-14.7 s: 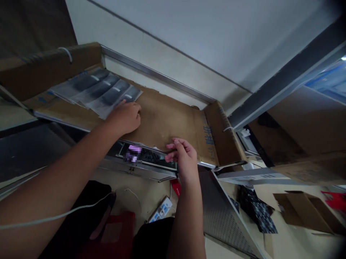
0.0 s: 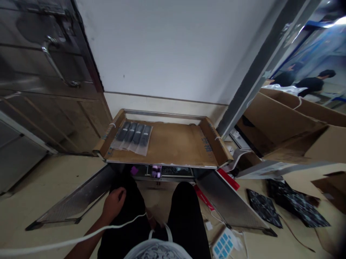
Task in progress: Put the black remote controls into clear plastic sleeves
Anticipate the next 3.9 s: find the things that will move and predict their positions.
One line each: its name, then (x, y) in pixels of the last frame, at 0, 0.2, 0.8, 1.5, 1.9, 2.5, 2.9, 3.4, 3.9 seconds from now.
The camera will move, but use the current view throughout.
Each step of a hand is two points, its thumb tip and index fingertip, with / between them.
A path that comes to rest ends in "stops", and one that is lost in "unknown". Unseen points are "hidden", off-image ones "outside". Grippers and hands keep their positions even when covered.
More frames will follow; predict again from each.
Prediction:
black remote control: (145, 136) (145, 136) (145, 136) (145, 136) (145, 136) (148, 134) (155, 137) (157, 140) (153, 142)
clear plastic sleeve: (144, 140) (144, 140) (144, 140) (144, 140) (144, 140) (145, 142) (153, 143) (156, 146) (153, 148)
left hand: (125, 192)/(126, 193) (125, 191)/(126, 192) (139, 186)/(141, 185) (150, 174)/(150, 176) (145, 174)/(145, 176) (151, 135)/(147, 132) (158, 138)/(153, 136) (158, 138)/(155, 138) (154, 139)/(153, 138)

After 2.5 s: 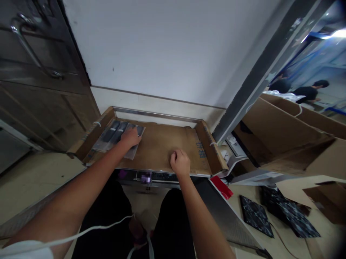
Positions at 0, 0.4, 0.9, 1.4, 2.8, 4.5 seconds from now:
black remote control: (137, 135) (145, 139) (147, 142) (143, 144) (147, 137) (170, 137)
clear plastic sleeve: (134, 143) (142, 146) (145, 149) (142, 150) (149, 142) (144, 131)
left hand: (140, 137)/(137, 133) (148, 140)/(143, 137) (148, 140)/(145, 140) (144, 141)/(142, 140) (135, 123)/(141, 132) (126, 104)/(129, 112)
right hand: (175, 153)/(173, 155) (175, 153)/(173, 155) (178, 151)/(177, 154) (182, 149)/(180, 156) (149, 148)/(150, 146) (163, 140)/(166, 141)

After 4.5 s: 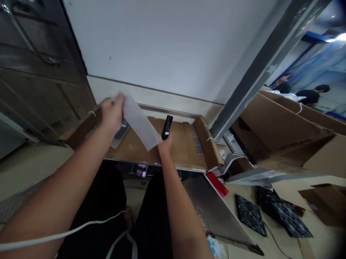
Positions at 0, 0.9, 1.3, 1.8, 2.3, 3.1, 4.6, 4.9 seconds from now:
black remote control: (167, 131) (167, 131) (182, 132) (189, 134) stops
clear plastic sleeve: (139, 122) (137, 141) stops
left hand: (121, 93)/(124, 102) (133, 126)/(133, 124) (134, 126)/(133, 124) (134, 126)/(134, 124) (134, 126)/(134, 125) stops
right hand: (159, 133)/(163, 134) (160, 132)/(164, 131) (179, 136)/(186, 130) (186, 138)/(190, 132) stops

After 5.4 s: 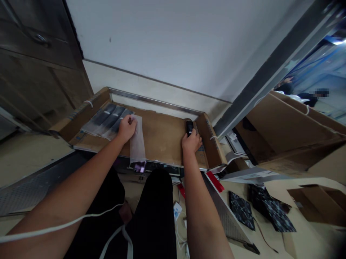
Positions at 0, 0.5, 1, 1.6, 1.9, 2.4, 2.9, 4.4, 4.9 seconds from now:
black remote control: (190, 132) (190, 132) (190, 132) (190, 132) (190, 132) (190, 132) (194, 132) (198, 135) (198, 135)

